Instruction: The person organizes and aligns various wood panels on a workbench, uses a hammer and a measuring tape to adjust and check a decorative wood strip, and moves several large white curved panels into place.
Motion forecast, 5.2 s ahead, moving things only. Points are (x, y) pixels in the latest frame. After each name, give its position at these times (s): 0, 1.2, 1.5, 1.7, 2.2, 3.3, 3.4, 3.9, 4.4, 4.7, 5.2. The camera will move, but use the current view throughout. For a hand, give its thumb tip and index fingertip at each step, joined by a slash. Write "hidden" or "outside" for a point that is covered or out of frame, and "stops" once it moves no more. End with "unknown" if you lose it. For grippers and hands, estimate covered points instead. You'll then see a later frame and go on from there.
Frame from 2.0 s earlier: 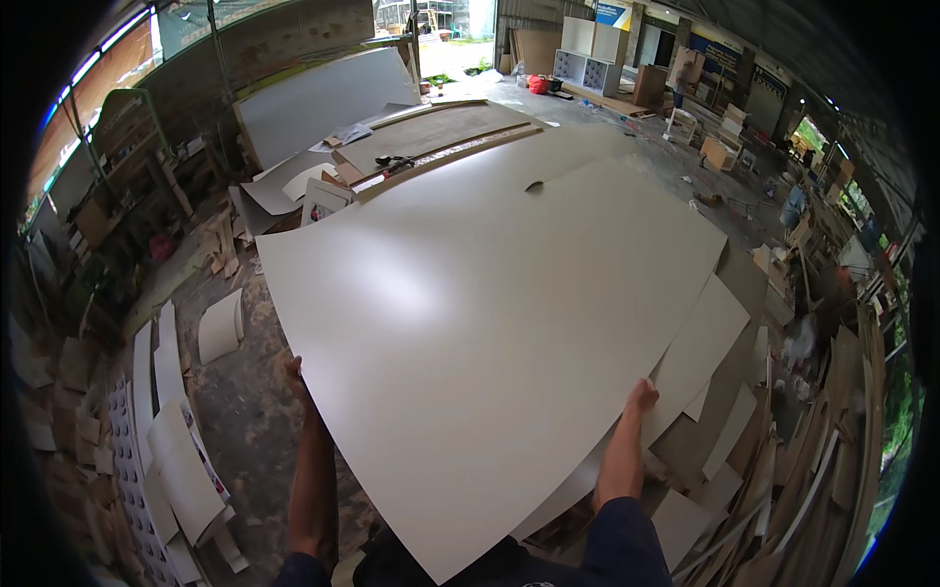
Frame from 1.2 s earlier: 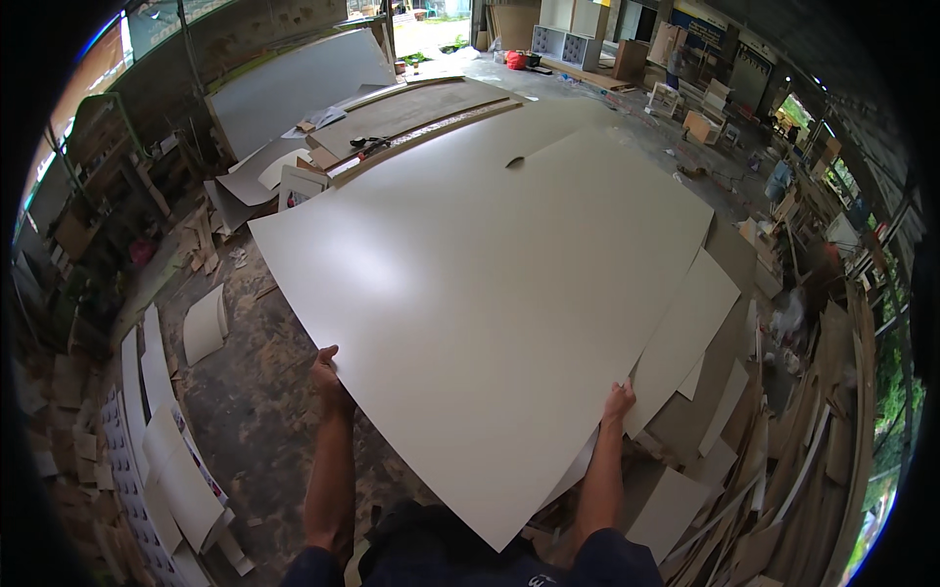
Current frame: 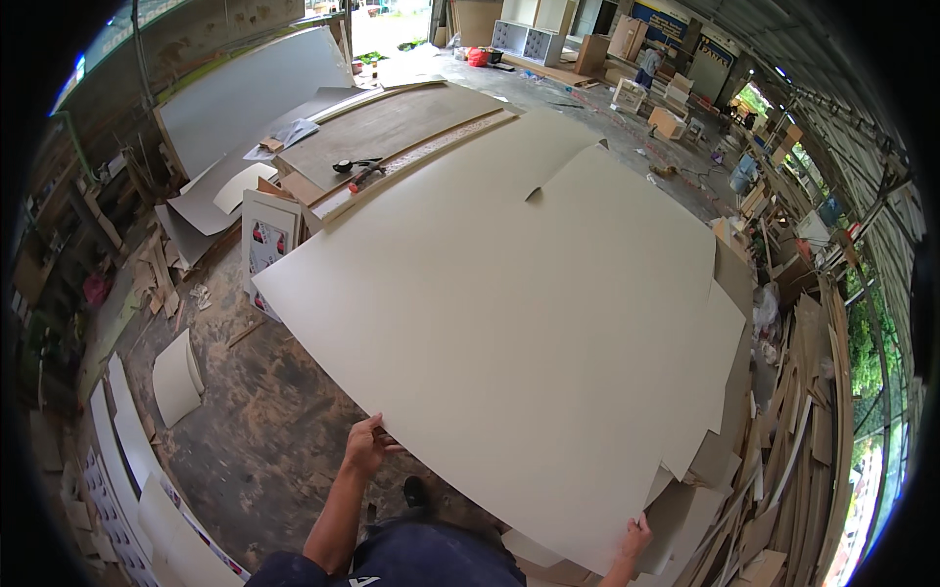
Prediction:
wide cream laminate sheet: (529, 323) (540, 281) (548, 275) (547, 266) (549, 255) (555, 253) (559, 250) (567, 236) (563, 230) (565, 231) (576, 227)
left hand: (377, 413)/(397, 417) (426, 361)/(439, 370) (437, 350)/(450, 358) (428, 351)/(443, 358) (377, 314)/(368, 274) (376, 291)/(411, 266) (378, 285)/(413, 261) (399, 251)/(428, 238) (414, 244)/(442, 230) (413, 241)/(441, 226) (418, 237)/(447, 222)
right hand: (630, 522)/(640, 510) (656, 478)/(664, 476) (660, 464)/(670, 463) (626, 438)/(658, 430) (529, 448)/(553, 416) (517, 414)/(527, 367) (524, 408)/(532, 361) (554, 373)/(553, 333) (565, 357)/(564, 319) (567, 355)/(565, 317) (570, 347)/(568, 310)

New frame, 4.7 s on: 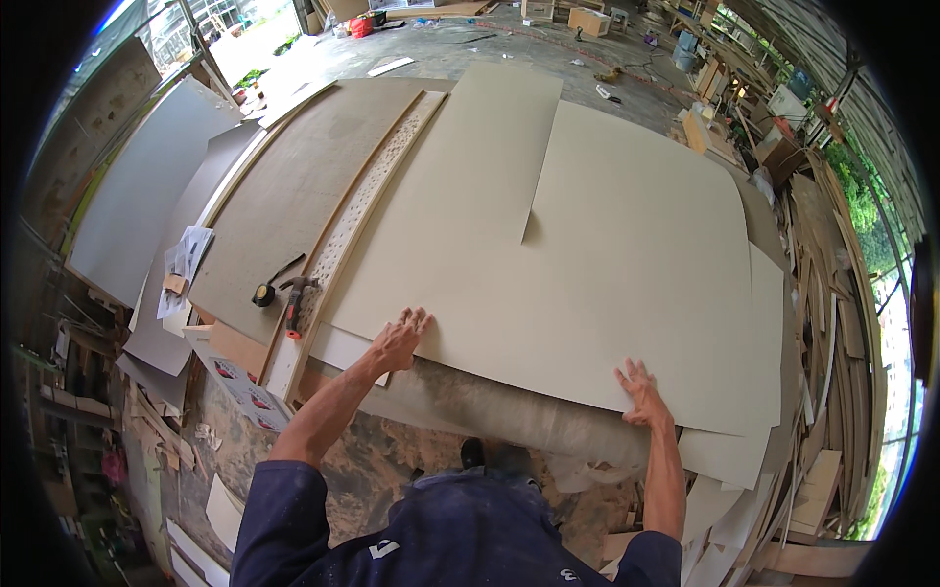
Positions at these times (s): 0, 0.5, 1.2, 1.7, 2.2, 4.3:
wide cream laminate sheet: (590, 267) (599, 251) (608, 239) (609, 229) (614, 216) (646, 202)
left hand: (404, 352)/(428, 315) (407, 341)/(431, 303) (410, 321)/(437, 286) (420, 304)/(442, 268) (429, 279)/(452, 245) (446, 231)/(460, 211)
right hand: (631, 417)/(616, 370) (631, 404)/(617, 359) (631, 386)/(617, 342) (633, 367)/(619, 322) (636, 341)/(622, 298) (644, 297)/(634, 260)

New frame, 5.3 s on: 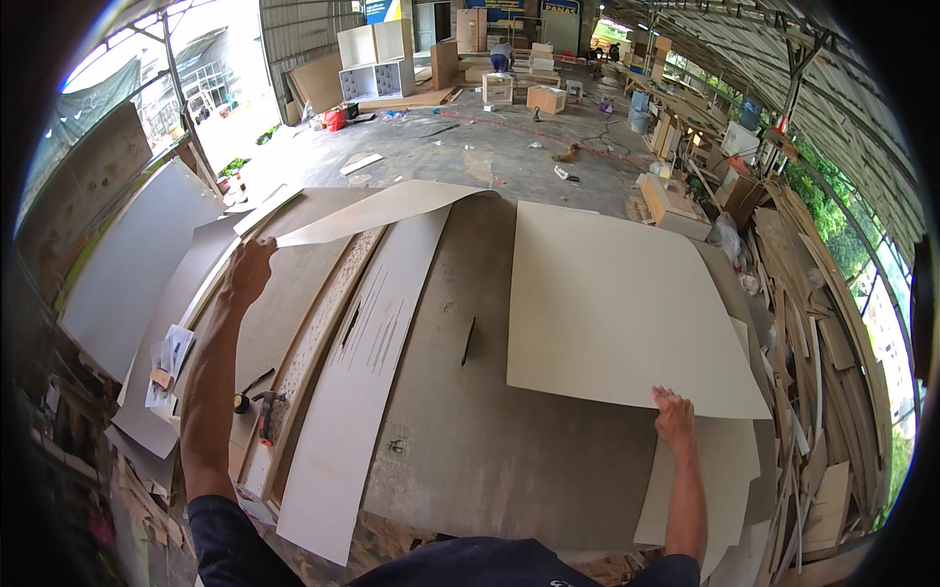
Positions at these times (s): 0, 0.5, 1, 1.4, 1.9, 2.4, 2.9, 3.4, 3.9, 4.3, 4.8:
wide cream laminate sheet: (617, 305) (625, 354) (622, 408) (621, 431) (619, 432) (614, 446) (627, 447) (614, 415) (631, 446) (632, 452) (648, 479)
narrow cream laminate strip: (374, 210) (348, 260) (321, 291) (281, 328) (298, 361) stops
left hand: (265, 252)/(271, 248) (219, 343)/(228, 330) (172, 403)/(177, 382) (130, 465)/(126, 446) (224, 554)/(211, 540) outside/(325, 582) outside/(450, 581) outside outside/(489, 581) (493, 581)/(492, 581) outside
right hand: (665, 406)/(658, 389) (664, 498)/(660, 478) (640, 577)/(640, 558) outside outside (688, 572)/(692, 568) (737, 512)/(732, 517) (731, 499)/(729, 498) (733, 515)/(730, 520) (737, 513)/(735, 518) (743, 543)/(741, 550)

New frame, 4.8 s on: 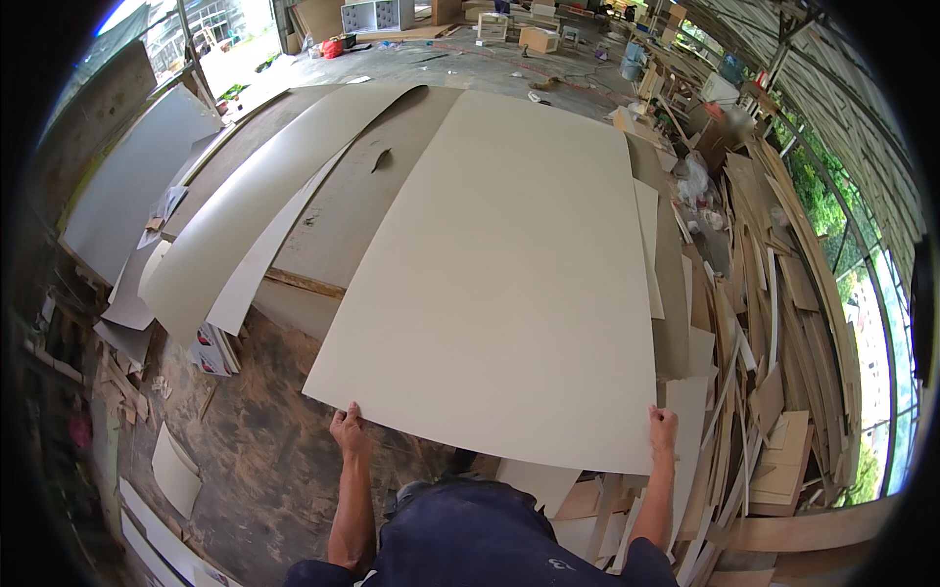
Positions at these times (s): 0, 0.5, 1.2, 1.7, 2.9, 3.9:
wide cream laminate sheet: (511, 267) (508, 349) (468, 513) (435, 571) (432, 567) outside
left hand: (353, 403)/(355, 406) (316, 456)/(320, 462) outside outside unknown
right hand: (652, 407)/(652, 419) (651, 484)/(649, 498) outside outside (638, 383)/(626, 377) (700, 286)/(679, 283)

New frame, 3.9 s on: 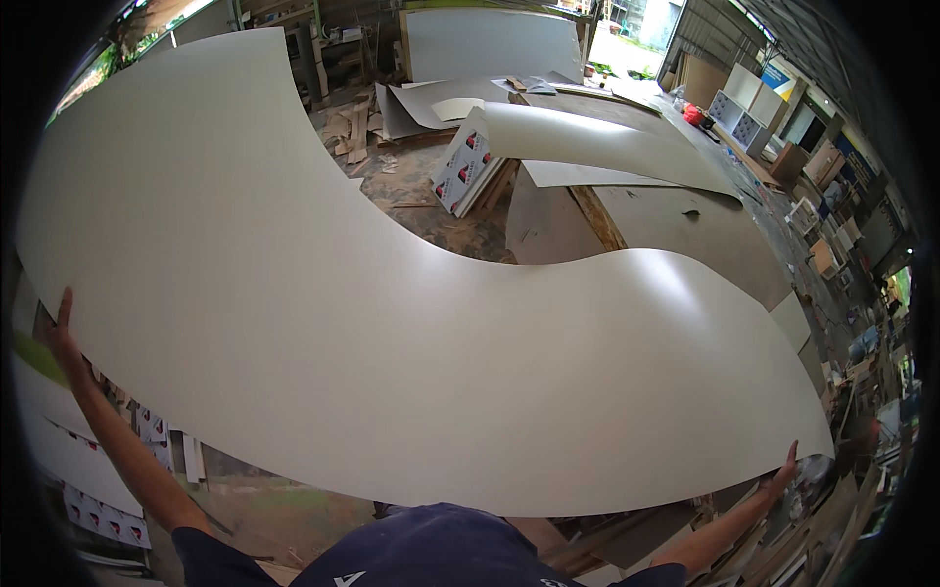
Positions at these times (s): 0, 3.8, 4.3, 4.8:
wide cream laminate sheet: (404, 374) (419, 31) (458, 41) (496, 45)
left hand: (64, 294)/(60, 283) (320, 10)/(318, 10) (383, 5)/(381, 5) (424, 6)/(422, 6)
right hand: (796, 439)/(784, 434) (490, 31)/(492, 32) (522, 41)/(524, 42) (546, 47)/(547, 48)

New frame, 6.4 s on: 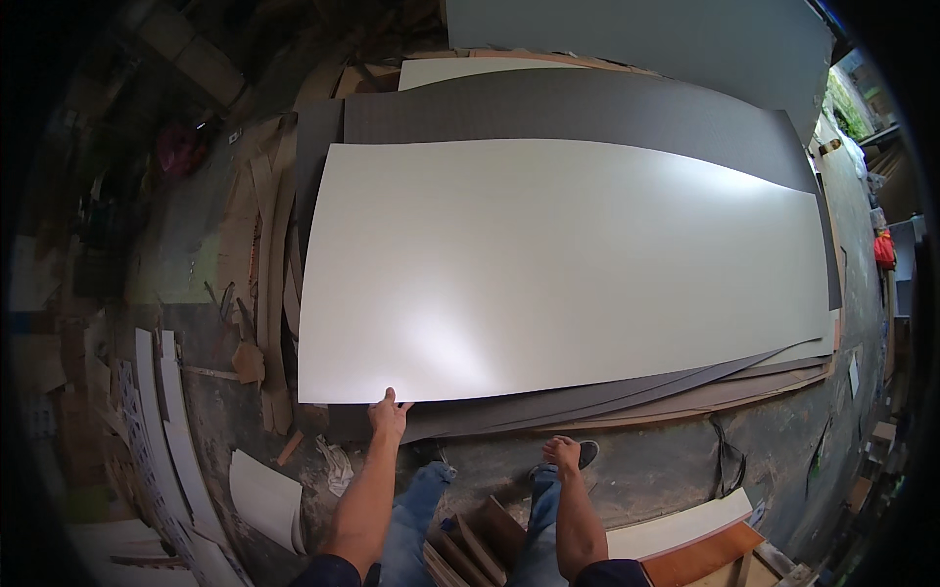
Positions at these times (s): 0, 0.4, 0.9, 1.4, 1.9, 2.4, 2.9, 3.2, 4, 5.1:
wide cream laminate sheet: (566, 264) (516, 271) (530, 278) (526, 274) (517, 268) (535, 263) (551, 265) (576, 268) (702, 288) (702, 288)
dark gray laminate sheets: (558, 114) (522, 412) (532, 420) (516, 419) (482, 410) (490, 403) (501, 394) (522, 391) (703, 136) (703, 136)
left hand: (390, 389)/(386, 387) (406, 399)/(404, 391) (441, 406)/(444, 401) (436, 403)/(439, 409) (330, 399)/(335, 417) (315, 370)/(318, 375) (352, 330)/(355, 335) (359, 346)/(346, 344) (426, 480)/(411, 463) (360, 509)/(358, 482)
right hand: (555, 439)/(551, 436) (545, 414)/(547, 420) (561, 408)/(564, 418) (543, 407)/(539, 414) (519, 398)/(516, 405) (520, 393)/(519, 398) (531, 388)/(531, 394) (532, 403)/(529, 407) (458, 515)/(466, 505) (334, 564)/(333, 555)

